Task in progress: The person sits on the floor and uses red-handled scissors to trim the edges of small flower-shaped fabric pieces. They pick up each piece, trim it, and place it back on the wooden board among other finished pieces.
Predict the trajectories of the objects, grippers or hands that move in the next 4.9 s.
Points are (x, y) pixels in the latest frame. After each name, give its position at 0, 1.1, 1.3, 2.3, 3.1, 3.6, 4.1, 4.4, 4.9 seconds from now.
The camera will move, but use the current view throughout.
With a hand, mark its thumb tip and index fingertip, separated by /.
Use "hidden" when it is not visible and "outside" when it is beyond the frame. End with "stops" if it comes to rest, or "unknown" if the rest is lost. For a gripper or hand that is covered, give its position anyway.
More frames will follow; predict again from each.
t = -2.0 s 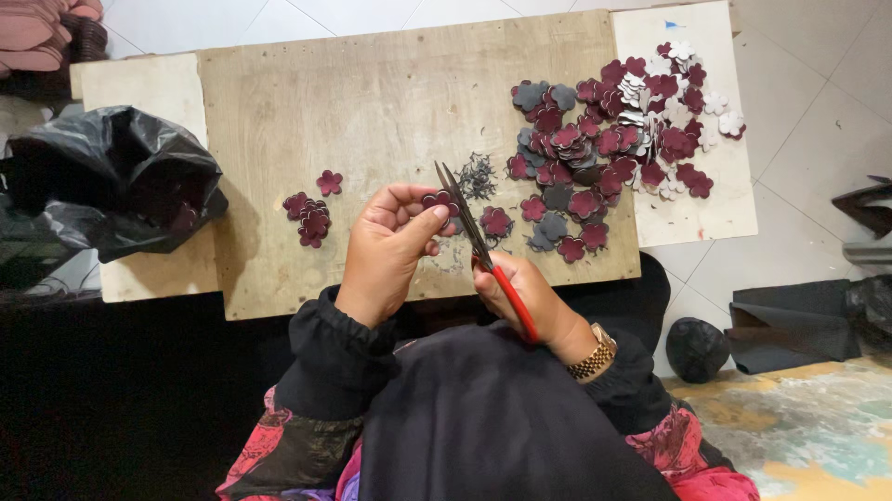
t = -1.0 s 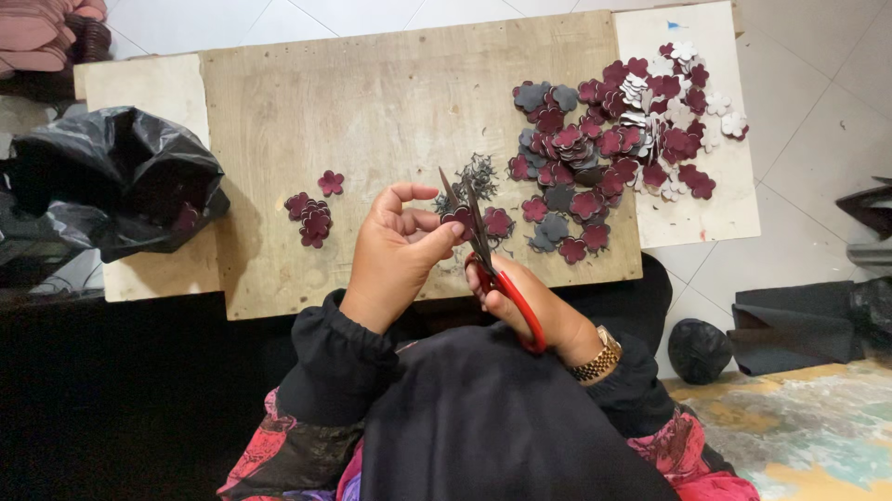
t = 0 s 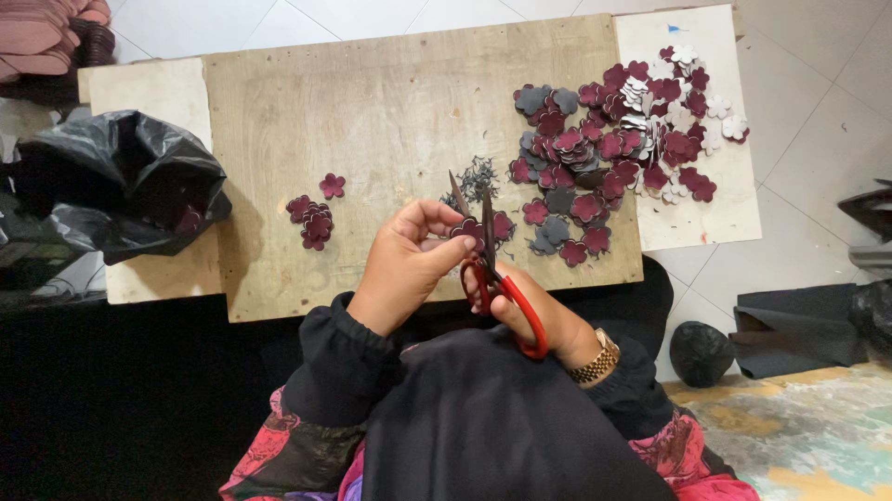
maroon flower-shaped fabric piece: (468, 235) (482, 237) (480, 234) (466, 231) (449, 223) stops
left hand: (464, 244)/(455, 223) (474, 241)/(468, 243) (471, 234)/(469, 238) (455, 226)/(453, 228) (444, 220)/(441, 205) (444, 224)/(444, 209) (450, 228)/(435, 209) (453, 228)/(435, 210) (447, 229)/(424, 210)
right hand: (497, 305)/(470, 291) (501, 294)/(481, 286) (504, 297)/(477, 284) (501, 293)/(489, 290) (489, 277)/(487, 288) (490, 305)/(462, 275) (489, 306)/(468, 283) (491, 304)/(466, 278) (491, 304)/(486, 300)

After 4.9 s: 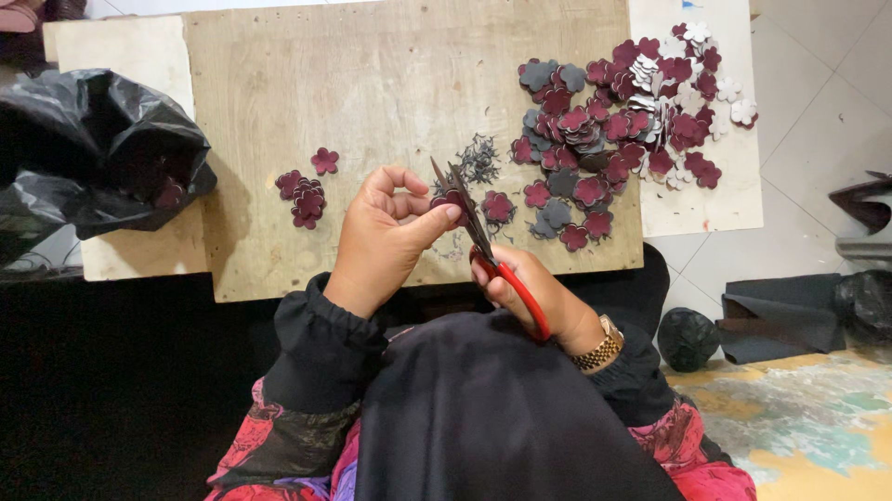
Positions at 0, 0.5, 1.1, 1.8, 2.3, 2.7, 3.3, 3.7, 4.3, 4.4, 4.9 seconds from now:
maroon flower-shaped fabric piece: (449, 209) (462, 217) (480, 222) (477, 219) (476, 218) (466, 217) (451, 216) (447, 208) (460, 208) stops
left hand: (449, 210)/(424, 189) (459, 223)/(445, 202) (472, 225)/(465, 225) (465, 217)/(469, 214) (466, 216)/(468, 215) (457, 211)/(461, 207) (449, 206)/(452, 200) (447, 206)/(441, 194) (456, 204)/(444, 198) stops
right hand: (493, 289)/(486, 284) (500, 290)/(470, 275) (508, 283)/(477, 269) (501, 280)/(480, 269) (502, 280)/(485, 273) (498, 281)/(488, 277) (488, 268)/(487, 278) (487, 264)/(489, 275) (496, 281)/(473, 266) (495, 280)/(474, 267) (495, 273)/(484, 274)

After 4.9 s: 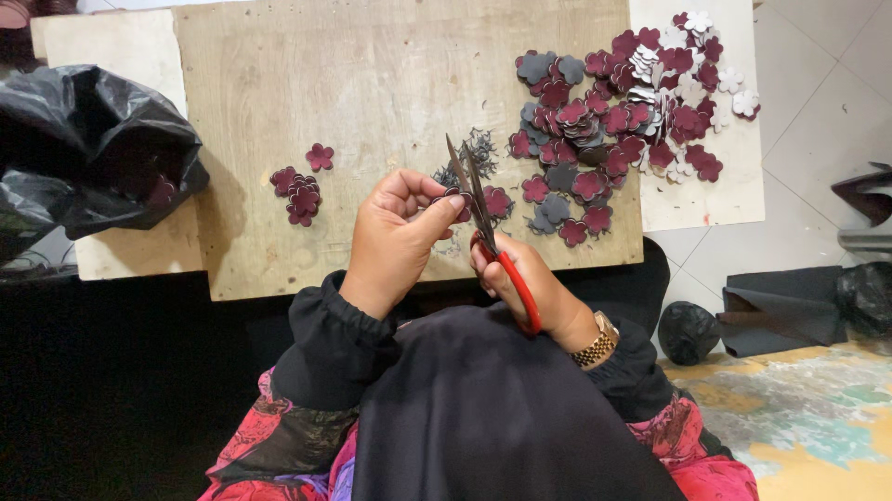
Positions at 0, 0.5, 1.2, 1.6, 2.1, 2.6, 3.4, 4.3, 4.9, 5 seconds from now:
red-handled scissors: (486, 231) (491, 229) (485, 238) (481, 241) (502, 216) (500, 220) (484, 245) (481, 250) (481, 247) (486, 240)
maroon flower-shaped fabric piece: (457, 205) (449, 205) (451, 216) (447, 215) (447, 200) (445, 205) (451, 229) stops
left hand: (454, 201)/(443, 195) (451, 201)/(452, 186) (451, 214)/(445, 196) (452, 215)/(434, 193) (432, 199)/(433, 172) (440, 200)/(441, 189) (448, 216)/(417, 184) (442, 219)/(412, 191) stops
right hand: (493, 270)/(481, 271) (496, 271)/(476, 262) (492, 282)/(474, 266) (487, 284)/(483, 274) (506, 243)/(492, 258) (490, 245)/(490, 254) (491, 290)/(478, 274) (488, 295)/(483, 283) (480, 281)/(489, 284) (489, 272)/(492, 279)

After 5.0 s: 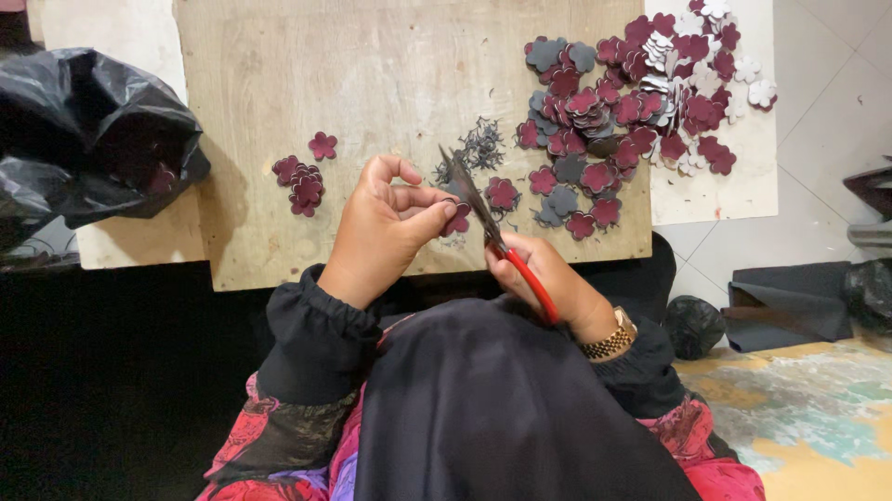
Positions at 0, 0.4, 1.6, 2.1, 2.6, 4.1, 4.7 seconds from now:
red-handled scissors: (492, 232) (514, 218) (555, 190) (552, 187) (556, 164) (585, 174) (581, 174)
maroon flower-shaped fabric piece: (453, 217) (425, 200) (321, 173) stops
maroon flower-shaped fabric piece with gray back: (464, 190) (464, 190) (465, 188) (468, 186) (482, 188) (499, 211) (494, 209)
left hand: (445, 204)/(416, 180) (417, 196)/(394, 174) (471, 204)/(461, 181) (467, 198)/(460, 194) (465, 176)/(466, 176) (489, 198)/(504, 201) (429, 176)/(465, 163)
right hand: (495, 265)/(497, 272) (513, 247)/(497, 248) (571, 195)/(528, 221) (548, 198)/(519, 219) (503, 199)/(512, 189) (513, 213)/(534, 202) (508, 216)/(524, 205)

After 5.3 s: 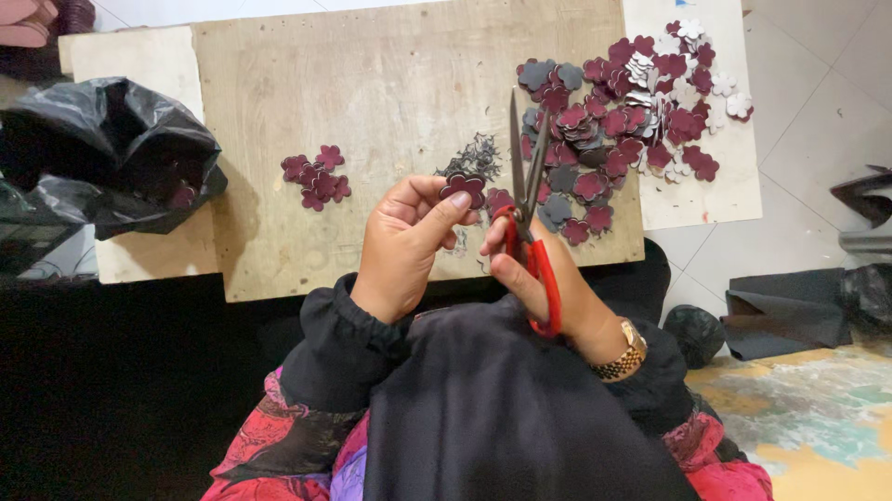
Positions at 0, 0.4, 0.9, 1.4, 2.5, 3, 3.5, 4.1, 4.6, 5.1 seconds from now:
red-handled scissors: (524, 218) (496, 240) (500, 236) (501, 231) (488, 236) (488, 239) (491, 239) (497, 242) (499, 223) (493, 233)
maroon flower-shaped fabric piece with gray back: (463, 192) (461, 194) (470, 195) (474, 197) (450, 194) (452, 194) (461, 206) (472, 213) (479, 202) (480, 215)
left hand: (458, 201)/(455, 191) (458, 200)/(447, 198) (471, 204)/(460, 203) (472, 202)/(461, 202) (452, 198)/(437, 173) (449, 200)/(428, 167) (460, 211)/(439, 183) (471, 217)/(466, 205) (473, 204)/(469, 198) (476, 213)/(469, 215)
right hand: (496, 265)/(494, 242) (483, 288)/(468, 246) (495, 278)/(471, 237) (509, 272)/(475, 248) (499, 282)/(494, 283) (501, 285)/(490, 285) (505, 285)/(479, 270) (513, 284)/(468, 253) (512, 268)/(470, 248) (497, 280)/(469, 252)

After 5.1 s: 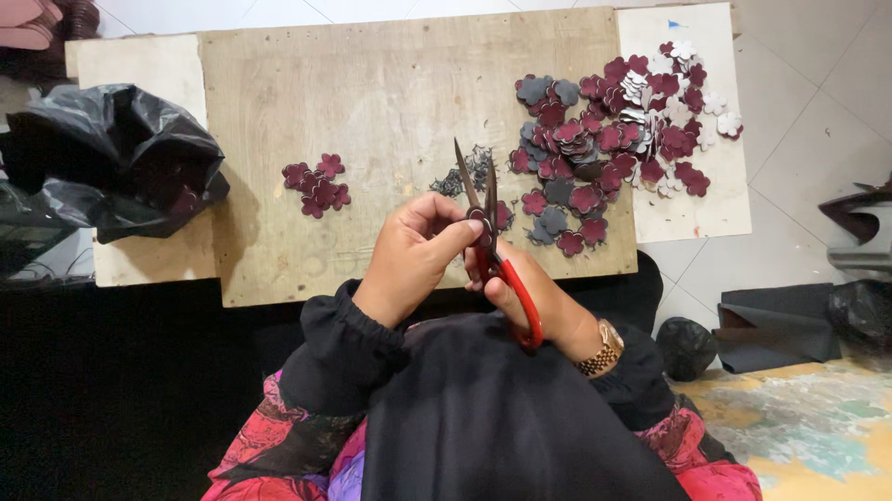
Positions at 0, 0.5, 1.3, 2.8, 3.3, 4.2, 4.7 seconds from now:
maroon flower-shaped fabric piece with gray back: (477, 225) (481, 226) (481, 223) (463, 216) (453, 213) (463, 223) (455, 216)
left hand: (473, 224)/(467, 226) (476, 225)/(471, 227) (474, 224)/(472, 228) (461, 214)/(457, 211) (454, 211)/(448, 206) (465, 222)/(457, 220) (458, 215)/(454, 206)
right hand: (493, 289)/(466, 262) (497, 283)/(471, 267) (504, 289)/(475, 273) (498, 288)/(494, 285) (496, 289)/(493, 288) (502, 290)/(483, 281) (499, 290)/(491, 284)

